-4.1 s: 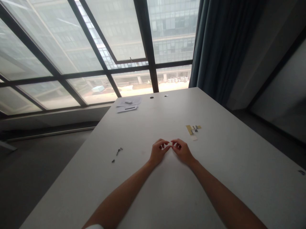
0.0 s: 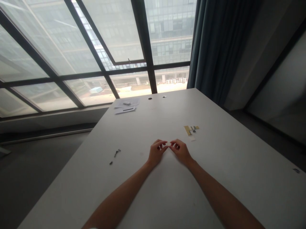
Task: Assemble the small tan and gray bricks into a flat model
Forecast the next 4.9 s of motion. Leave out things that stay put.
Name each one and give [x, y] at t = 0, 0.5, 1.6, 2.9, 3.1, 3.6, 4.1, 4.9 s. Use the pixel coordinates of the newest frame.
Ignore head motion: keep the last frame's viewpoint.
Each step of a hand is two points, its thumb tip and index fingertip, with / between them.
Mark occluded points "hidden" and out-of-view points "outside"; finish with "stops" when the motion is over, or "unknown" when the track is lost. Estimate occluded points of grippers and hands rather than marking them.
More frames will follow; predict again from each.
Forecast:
small cream flat brick: [168, 144] [168, 144] [204, 127] hidden hidden hidden hidden [199, 131]
tiny white brick: hidden hidden hidden [198, 131] [198, 131] [198, 131] [204, 131] [168, 146]
left hand: [168, 146]/[167, 143] [168, 146]/[168, 143] [166, 146]/[166, 140] [165, 147]/[163, 134] [165, 147]/[163, 134] [165, 147]/[164, 135] [167, 147]/[170, 144] [166, 148]/[169, 146]
right hand: [170, 147]/[170, 144] [170, 146]/[170, 144] [205, 125]/[207, 126] [199, 131]/[201, 131] [199, 131]/[201, 131] [199, 131]/[201, 131] [204, 129]/[202, 129] [171, 145]/[168, 146]

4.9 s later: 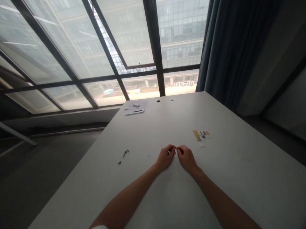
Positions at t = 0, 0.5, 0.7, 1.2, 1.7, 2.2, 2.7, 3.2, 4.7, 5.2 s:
narrow gray brick: [124, 155] [124, 155] [124, 155] [124, 155] [124, 155] [124, 155] [124, 156] [124, 156] [173, 152] [174, 151]
left hand: [173, 151]/[176, 150] [173, 152]/[176, 149] [173, 151]/[176, 149] [173, 151]/[176, 149] [154, 149]/[156, 146] [125, 157]/[122, 155] [125, 157]/[122, 159] [124, 157]/[123, 158] [172, 153]/[173, 153] [172, 152]/[173, 151]

